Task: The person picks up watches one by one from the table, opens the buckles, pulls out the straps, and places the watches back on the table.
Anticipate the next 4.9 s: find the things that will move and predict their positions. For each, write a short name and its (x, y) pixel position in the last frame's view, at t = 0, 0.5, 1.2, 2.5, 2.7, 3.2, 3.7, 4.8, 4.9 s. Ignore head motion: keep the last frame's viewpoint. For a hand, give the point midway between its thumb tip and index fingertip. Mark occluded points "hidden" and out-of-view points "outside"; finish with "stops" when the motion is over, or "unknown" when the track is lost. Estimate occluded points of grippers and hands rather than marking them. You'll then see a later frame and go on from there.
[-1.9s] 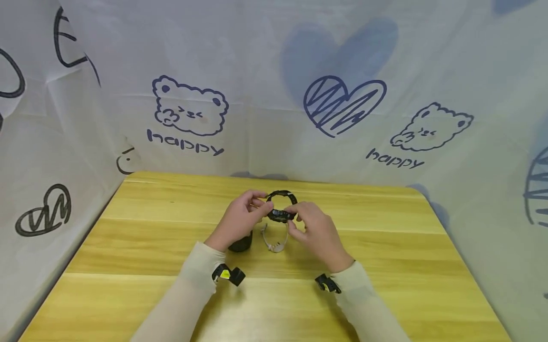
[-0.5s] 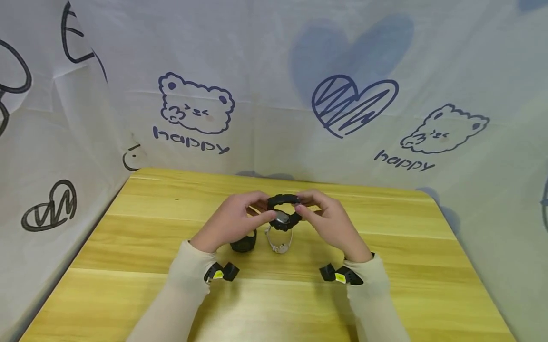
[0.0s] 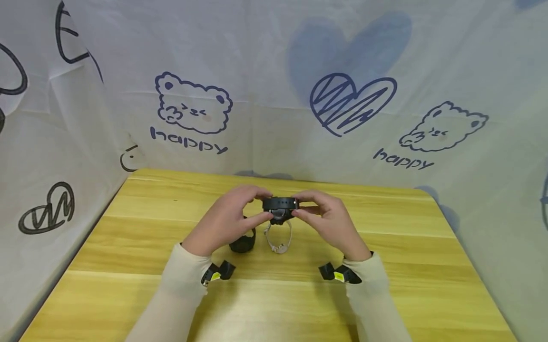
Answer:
left hand: (271, 205) (271, 209) (275, 211) (276, 217) stops
right hand: (290, 204) (284, 207) (281, 212) (281, 216) (282, 215) (279, 216) stops

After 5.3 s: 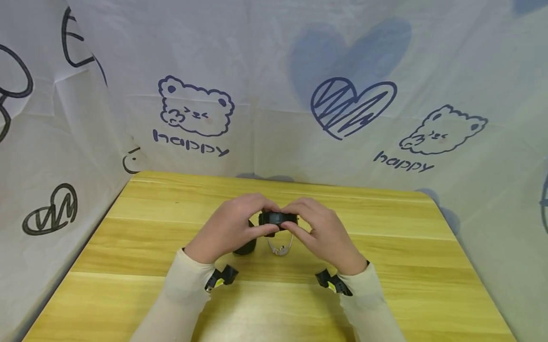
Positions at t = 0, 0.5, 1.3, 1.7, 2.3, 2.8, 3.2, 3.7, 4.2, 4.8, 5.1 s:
black digital wristwatch: (277, 221) (275, 222) (279, 225) (276, 226) (273, 228) (275, 227) (277, 228) (272, 236) stops
left hand: (276, 218) (273, 218) (277, 224) (275, 218) (275, 218) (277, 224) (278, 221) (278, 221) (275, 229) stops
right hand: (279, 217) (284, 217) (281, 218) (285, 213) (281, 218) (283, 222) (289, 218) (281, 223) (278, 229) stops

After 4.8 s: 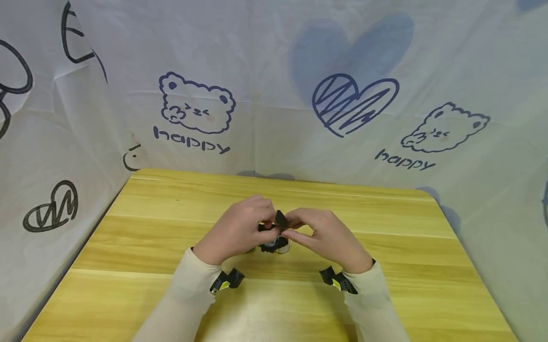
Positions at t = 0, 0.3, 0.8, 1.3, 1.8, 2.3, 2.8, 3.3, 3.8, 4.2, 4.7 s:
black digital wristwatch: (275, 237) (275, 237) (275, 235) (278, 233) (279, 230) (285, 227) stops
left hand: (272, 226) (273, 225) (272, 223) (281, 221) (284, 223) (283, 213) (283, 212) (283, 212) (280, 212) (281, 220) (281, 218)
right hand: (279, 228) (279, 227) (281, 223) (281, 222) (283, 218) (287, 214) (286, 217) (287, 217) (288, 216) (284, 222) (285, 222)

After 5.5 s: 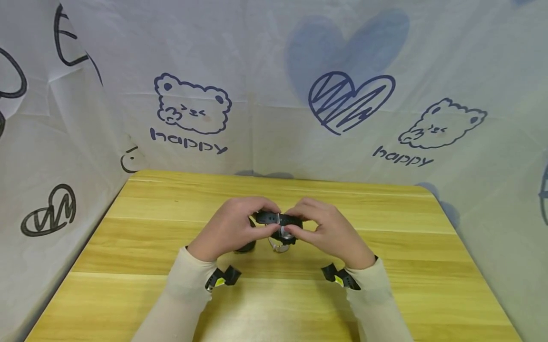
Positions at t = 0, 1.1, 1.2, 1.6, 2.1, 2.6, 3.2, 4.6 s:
black digital wristwatch: (284, 228) (285, 230) (285, 230) (285, 232) (284, 234) (284, 234) (284, 233) (314, 249)
left hand: (278, 218) (278, 218) (278, 218) (276, 218) (281, 220) (279, 220) (277, 218) (307, 220)
right hand: (283, 222) (284, 221) (284, 222) (285, 223) (282, 224) (284, 224) (284, 223) (315, 214)

